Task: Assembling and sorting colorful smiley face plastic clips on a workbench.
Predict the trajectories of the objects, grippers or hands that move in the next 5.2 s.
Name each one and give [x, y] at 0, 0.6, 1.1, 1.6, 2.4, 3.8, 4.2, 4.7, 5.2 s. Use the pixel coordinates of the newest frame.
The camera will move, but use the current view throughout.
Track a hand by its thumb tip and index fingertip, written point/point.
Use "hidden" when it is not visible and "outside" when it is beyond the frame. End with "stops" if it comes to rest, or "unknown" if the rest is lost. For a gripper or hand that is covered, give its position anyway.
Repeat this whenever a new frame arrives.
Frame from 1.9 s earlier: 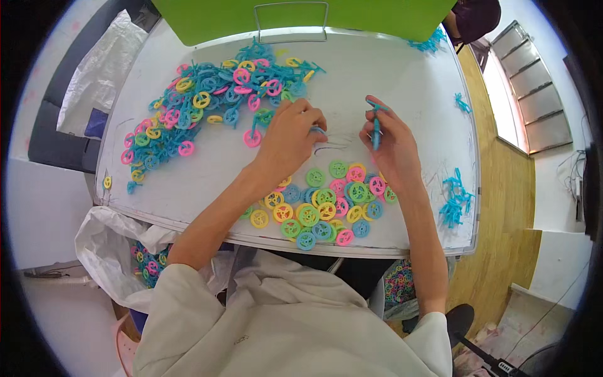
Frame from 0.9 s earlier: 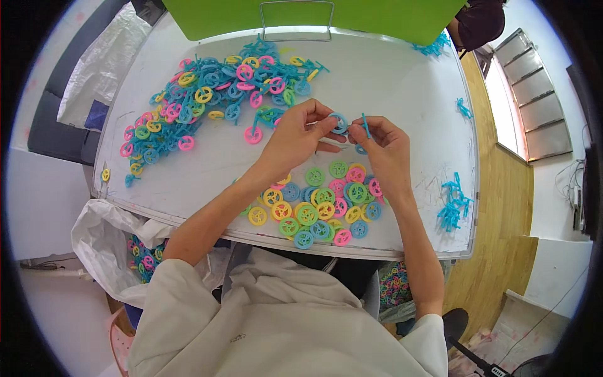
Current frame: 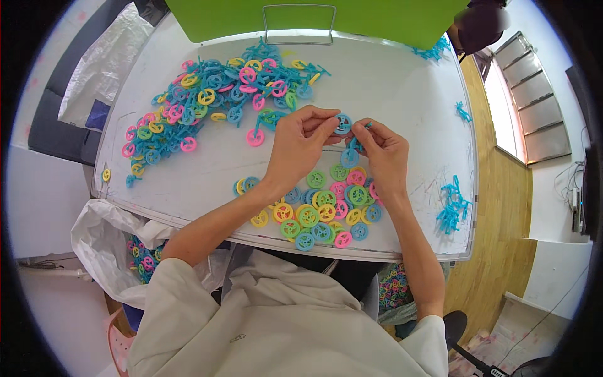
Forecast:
teal toy bicycle frame with blue wheel: [357, 137] [354, 132] [323, 104] hidden hidden hidden hidden hidden hidden
blue plastic wheel: [342, 124] [338, 122] [301, 91] [250, 65] hidden hidden hidden hidden hidden
teal toy bicycle frame: hidden hidden hidden [447, 178] [385, 120] [355, 137] [358, 134] [362, 131] [356, 128]
green plastic wheel: [317, 179] [317, 179] [317, 179] [317, 179] [317, 176] [332, 127] [342, 122] [345, 130] [341, 123]
left hand: [336, 121]/[340, 115] [333, 118]/[336, 111] [305, 99]/[307, 84] [252, 64]/[250, 55] [322, 179]/[322, 168] [330, 122]/[327, 121] [339, 123]/[339, 118] [335, 138]/[352, 124] [333, 130]/[343, 115]
right hand: [355, 128]/[350, 128] [355, 130]/[356, 123] [380, 139]/[382, 112] [453, 178]/[461, 178] [385, 114]/[379, 103] [346, 133]/[343, 124] [352, 137]/[355, 126] [356, 132]/[360, 118] [358, 131]/[356, 121]

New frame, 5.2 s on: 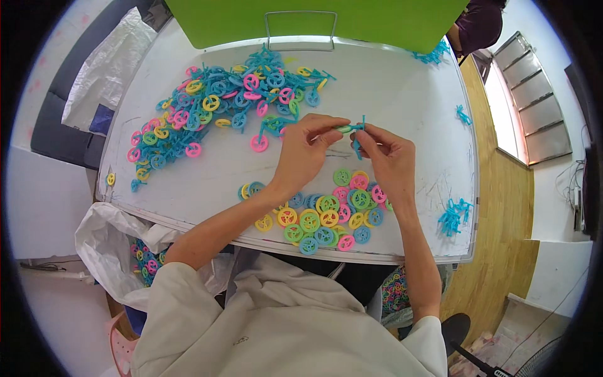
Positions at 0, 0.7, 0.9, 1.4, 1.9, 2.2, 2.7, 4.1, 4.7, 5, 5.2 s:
teal toy bicycle frame: [358, 134] [358, 135] [358, 135] [352, 128] [355, 129] [373, 124] [364, 135] [355, 142] [360, 128] [381, 119] [394, 117]
green plastic wheel: [344, 129] [344, 137] [343, 139] [343, 145] [347, 145] [355, 130] [342, 136] [340, 135] [343, 126] [363, 134] [381, 136]
left hand: [336, 136]/[345, 121] [348, 139]/[351, 120] [350, 138]/[349, 127] [342, 135]/[347, 123] [344, 139]/[351, 118] [347, 135]/[351, 116] [339, 129]/[346, 118] [334, 132]/[343, 121] [338, 128]/[344, 118] [351, 143]/[357, 128] [344, 170]/[347, 156]
right hand: [360, 136]/[359, 126] [356, 141]/[365, 117] [356, 142]/[367, 121] [356, 137]/[361, 121] [358, 136]/[360, 120] [369, 128]/[365, 121] [364, 134]/[365, 125] [350, 137]/[349, 138] [362, 131]/[369, 116] [378, 121]/[376, 111] [390, 122]/[384, 116]

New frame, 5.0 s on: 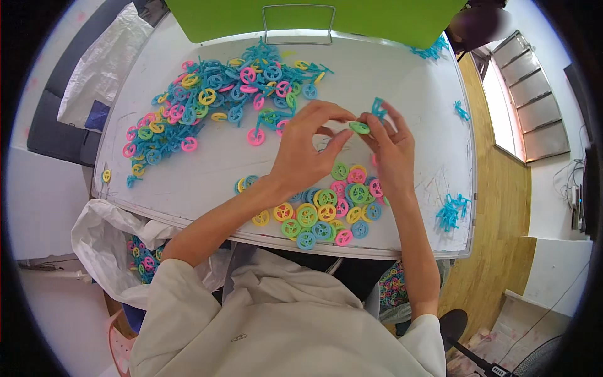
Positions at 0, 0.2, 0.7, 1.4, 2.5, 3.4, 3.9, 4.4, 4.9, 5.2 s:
teal toy bicycle frame: [378, 112] [391, 111] [360, 132] [352, 131] [363, 129] hidden hidden hidden hidden hidden
green plastic wheel: [359, 127] [378, 130] hidden hidden hidden hidden hidden hidden hidden hidden
green plastic wheel: [340, 171] [340, 171] [330, 126] [329, 127] [345, 126] hidden hidden hidden hidden hidden
yellow plastic wheel: hidden hidden [305, 158] [305, 158] [305, 158] [305, 158] [329, 152] [336, 138] stops
teal toy bicycle frame: hidden hidden hidden hidden hidden hidden [452, 177] [440, 164] [426, 150] [427, 155]
teal toy bicycle frame: hidden hidden hidden hidden hidden hidden hidden [441, 177] [420, 178] [420, 178]
left hand: [347, 136]/[353, 121] [340, 164]/[344, 150] [330, 120]/[332, 117] [328, 119]/[329, 121] [333, 116]/[337, 112] [263, 67]/[263, 58] [331, 159]/[327, 151] [341, 139]/[337, 139] stops
right hand: [374, 114]/[373, 104] [386, 115]/[381, 109] [358, 135]/[355, 126] [350, 137]/[346, 129] [353, 136]/[358, 118] [457, 187]/[463, 178] [456, 172]/[462, 165] [444, 156]/[448, 143] [441, 151]/[441, 141] [425, 155]/[433, 138]

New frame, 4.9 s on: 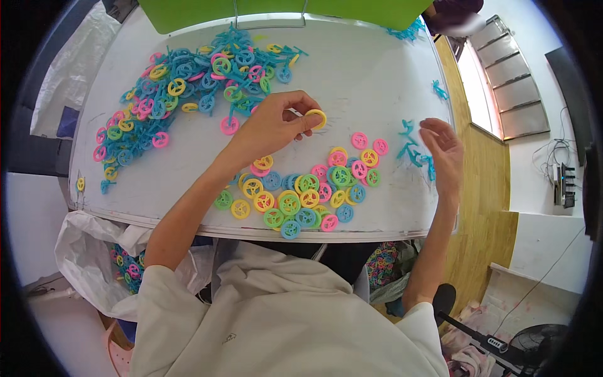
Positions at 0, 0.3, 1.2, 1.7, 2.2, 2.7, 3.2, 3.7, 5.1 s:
yellow plastic wheel: [316, 120] [315, 122] [308, 99] [312, 107] [310, 104] [316, 105] [316, 104] [340, 93] hidden
teal toy bicycle frame: [407, 130] [409, 136] [335, 105] [329, 110] [333, 99] [338, 102] [337, 104] [367, 91] [366, 101]
left hand: [322, 119]/[318, 120] [322, 120]/[318, 121] [313, 94]/[318, 94] [303, 108]/[317, 98] [308, 103]/[322, 84] [311, 109]/[323, 92] [312, 110]/[320, 94] [331, 119]/[339, 97] [343, 167]/[346, 152]
right hand: [423, 131]/[423, 121] [407, 135]/[414, 118] [333, 111]/[327, 98] [332, 113]/[325, 106] [336, 102]/[335, 92] [330, 111]/[333, 97] [330, 112]/[335, 98] [357, 93]/[355, 75] [355, 93]/[353, 88]

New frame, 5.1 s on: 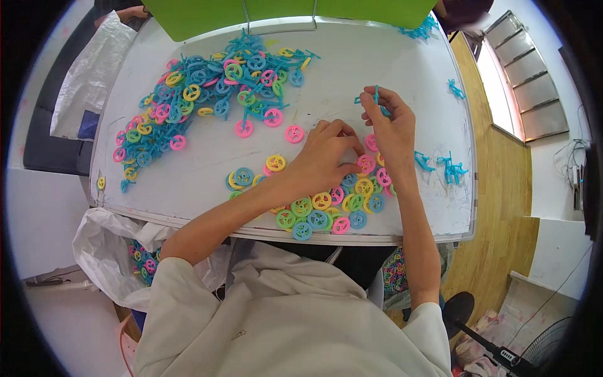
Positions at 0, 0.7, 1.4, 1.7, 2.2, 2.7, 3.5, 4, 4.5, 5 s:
yellow plastic wheel: hidden hidden [382, 118] [357, 129] hidden hidden [354, 137] [343, 145] [337, 136] hidden
teal toy bicycle frame: [376, 102] [369, 104] [371, 103] [355, 111] [349, 117] [340, 124] [352, 111] [345, 121] [344, 120] [353, 110]
yellow plastic wheel: hidden hidden [332, 132] [326, 112] [322, 117] [320, 123] [329, 109] [330, 109] [327, 108] [331, 105]
left hand: [356, 170]/[360, 154] [355, 167]/[358, 152] [327, 137]/[341, 124] [328, 116]/[329, 105] [326, 118]/[325, 111] [311, 126]/[314, 117] [324, 112]/[328, 101] [323, 108]/[331, 96] [323, 107]/[328, 100] [332, 109]/[335, 97]
right hand: [365, 94]/[364, 89] [359, 96]/[359, 96] [360, 101]/[362, 96] [348, 113]/[346, 108] [340, 122]/[339, 117] [332, 128]/[332, 122] [345, 115]/[347, 105] [343, 115]/[341, 108] [348, 119]/[344, 107] [358, 116]/[348, 103]

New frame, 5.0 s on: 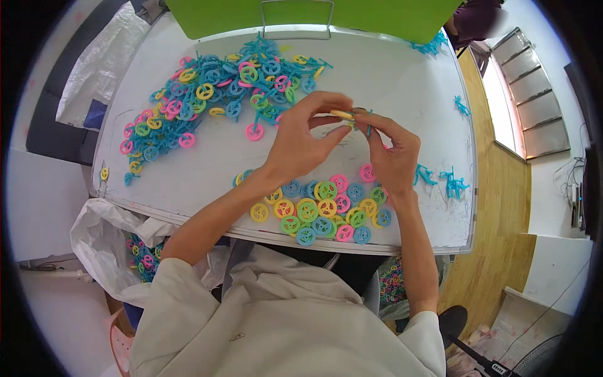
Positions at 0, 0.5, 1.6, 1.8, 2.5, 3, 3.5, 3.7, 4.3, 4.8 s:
teal toy bicycle frame: [363, 121] [278, 79] hidden hidden hidden hidden hidden hidden hidden hidden
yellow plastic wheel: [342, 115] [268, 69] hidden hidden hidden hidden hidden hidden hidden hidden
teal toy bicycle frame: [424, 175] [424, 175] [369, 116] [362, 122] [353, 126] [349, 128] [349, 130] [350, 131] [382, 100] [363, 133]
pink plastic wheel: hidden [300, 140] [334, 115] [336, 118] [331, 125] [337, 118] [336, 117] [337, 116] [372, 118] hidden
pink plastic wheel: [339, 183] [339, 183] [339, 183] [339, 183] [339, 183] [339, 183] [339, 183] [339, 183] [339, 183] [335, 127]
left hand: [342, 119]/[347, 107] [276, 74]/[272, 60] [339, 112]/[338, 109] [341, 115]/[339, 114] [334, 125]/[330, 125] [334, 114]/[338, 108] [330, 115]/[335, 107] [331, 113]/[335, 105] [342, 174]/[347, 165] [337, 121]/[337, 121]
right hand: [366, 127]/[358, 114] [438, 166]/[444, 150] [362, 114]/[355, 114] [357, 115]/[353, 116] [347, 124]/[345, 121] [350, 125]/[350, 115] [347, 121]/[348, 119] [350, 123]/[353, 118] [383, 113]/[376, 102] [364, 137]/[365, 130]

